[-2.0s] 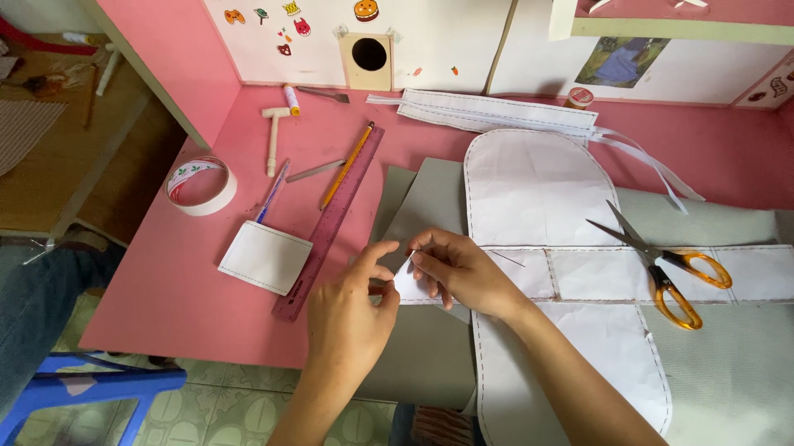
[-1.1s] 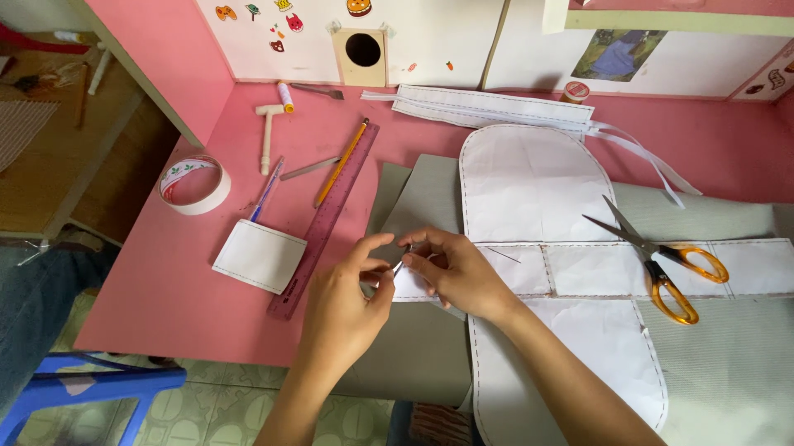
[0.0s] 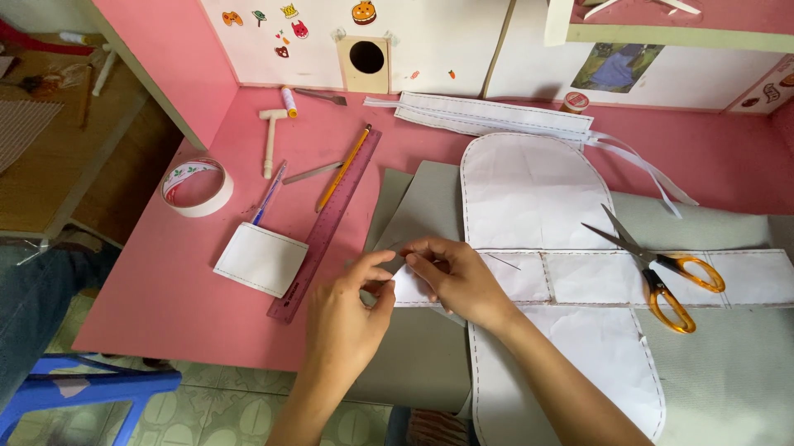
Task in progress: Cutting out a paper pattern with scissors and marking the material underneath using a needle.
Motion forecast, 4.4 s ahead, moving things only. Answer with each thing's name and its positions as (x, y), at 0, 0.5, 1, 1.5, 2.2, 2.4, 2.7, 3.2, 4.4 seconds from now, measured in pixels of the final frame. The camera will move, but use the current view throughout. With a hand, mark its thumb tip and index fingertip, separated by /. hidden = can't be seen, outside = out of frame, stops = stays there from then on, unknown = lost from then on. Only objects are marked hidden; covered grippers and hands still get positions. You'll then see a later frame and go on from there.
small white tape backing strip: hidden hidden (396, 269) (374, 258) (366, 265) (369, 268) (371, 264) hidden hidden
left hand: (386, 286)/(392, 257) (397, 279)/(403, 251) (390, 276)/(394, 249) (376, 267)/(373, 255) (376, 272)/(378, 256) (368, 272)/(373, 240) (370, 274)/(378, 241) (375, 276)/(342, 211) (392, 271)/(394, 267)
right hand: (410, 259)/(401, 261) (410, 269)/(405, 242) (409, 272)/(411, 247) (408, 273)/(397, 249) stops

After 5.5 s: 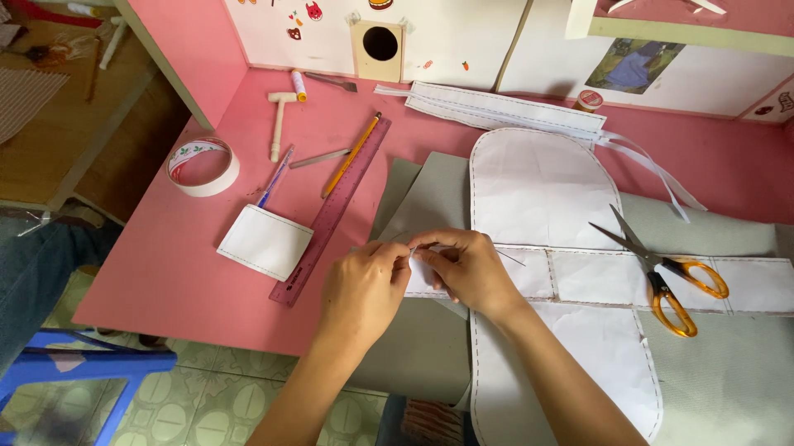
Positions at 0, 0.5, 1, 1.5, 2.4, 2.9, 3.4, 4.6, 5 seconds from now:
left hand: (397, 258)/(401, 261) (397, 257)/(405, 257) (399, 264)/(400, 262) (393, 273)/(397, 265) (397, 280)/(401, 274) (396, 278)/(403, 268) (396, 280)/(403, 272) (409, 291)/(406, 263) (404, 274)/(405, 264)
right hand: (420, 257)/(408, 248) (424, 254)/(410, 248) (424, 252)/(411, 246) (415, 244)/(411, 237) (411, 243)/(408, 249) (410, 240)/(409, 247) (406, 250)/(407, 245) (408, 258)/(407, 238) (414, 258)/(411, 234)

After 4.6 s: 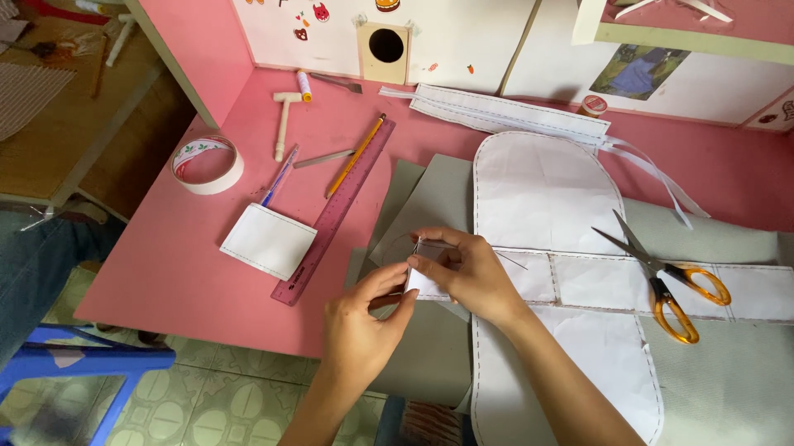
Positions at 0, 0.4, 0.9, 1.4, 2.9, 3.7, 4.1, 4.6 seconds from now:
long white paper pattern strip with grey backing: (586, 280) (583, 280) (582, 281) (581, 280) (586, 282) (590, 283) (589, 282) (602, 286)
left hand: (412, 292)/(409, 265) (407, 275)/(408, 266) (417, 266)/(413, 256) (412, 282)/(410, 264) (414, 267)/(413, 260) (423, 266)/(423, 259) (426, 269)/(427, 258) (426, 257)/(427, 244)
right hand: (411, 260)/(409, 240) (417, 260)/(414, 236) (412, 258)/(411, 232) (412, 268)/(407, 234) (439, 285)/(418, 232) (439, 263)/(418, 231) (442, 257)/(419, 235) (434, 261)/(443, 232)

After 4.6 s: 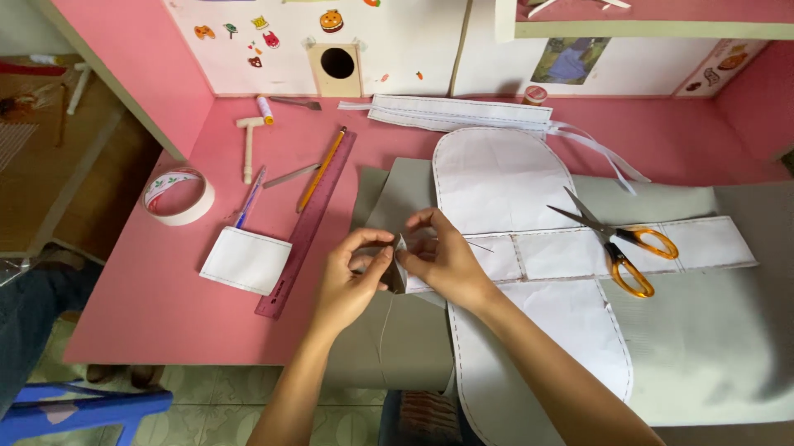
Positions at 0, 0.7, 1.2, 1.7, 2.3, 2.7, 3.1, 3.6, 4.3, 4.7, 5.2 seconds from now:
small white tape backing strip: hidden hidden hidden hidden hidden hidden (418, 266) (417, 266) (416, 267) (409, 265) (342, 249)
left hand: (392, 251)/(392, 240) (419, 279)/(404, 243) (404, 281)/(405, 256) (404, 291)/(403, 280) (406, 277)/(413, 267) (412, 277)/(416, 270) (412, 277)/(416, 266) (409, 275)/(416, 264) (407, 275)/(414, 266) (409, 282)/(399, 293) (343, 252)/(341, 251)
right hand: (402, 256)/(408, 228) (421, 233)/(407, 253) (411, 294)/(405, 292) (412, 284)/(401, 292) (420, 269)/(411, 270) (422, 265)/(417, 277) (417, 269)/(409, 269) (416, 268)/(407, 269) (416, 270)/(408, 269) (417, 271)/(411, 285) (419, 271)/(411, 271)

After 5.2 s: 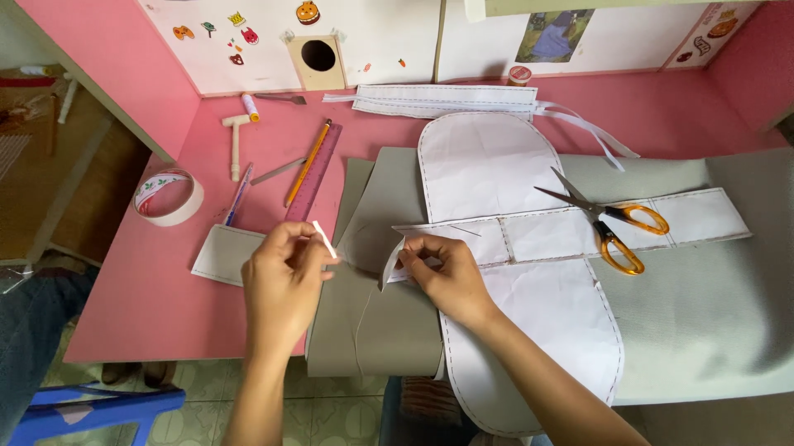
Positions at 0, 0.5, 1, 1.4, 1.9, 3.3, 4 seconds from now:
long white paper pattern strip with grey backing: (541, 237) (539, 236) (537, 235) (533, 234) (527, 229) (541, 242) (603, 240)
small white tape backing strip: (324, 239) (340, 238) (331, 233) stops
left hand: (323, 242)/(322, 241) (337, 251)/(343, 230) (366, 239)/(364, 237) (358, 231)/(360, 234) (354, 266)/(351, 259) (338, 289)/(338, 286) (436, 224)/(444, 239)
right hand: (404, 258)/(396, 258) (398, 266)/(390, 256) (400, 231)/(388, 214) (357, 215)/(377, 242) (355, 215)/(372, 241) (374, 201)/(373, 235) (441, 207)/(439, 222)

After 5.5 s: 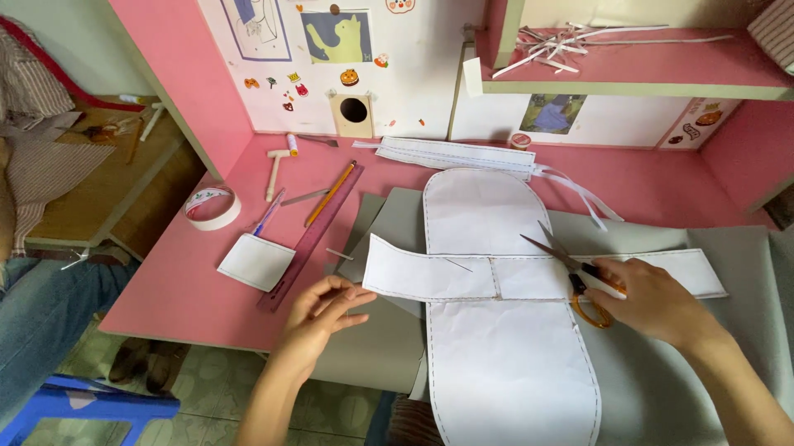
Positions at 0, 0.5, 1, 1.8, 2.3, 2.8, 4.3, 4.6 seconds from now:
long white paper pattern strip with grey backing: (528, 278) (537, 281) (558, 278) (532, 277) (532, 277) (525, 273) (520, 272) (518, 272)
left hand: (353, 292)/(355, 297) (414, 278)/(416, 282) (437, 276)/(437, 281) (324, 287)/(331, 285) (324, 264)/(327, 260) (362, 257)/(361, 251) (354, 259)/(353, 249) (356, 261)/(348, 257)
right hand: (590, 293)/(591, 269) (591, 295)/(598, 261) (471, 275)/(477, 283) (460, 266)/(461, 269) unknown

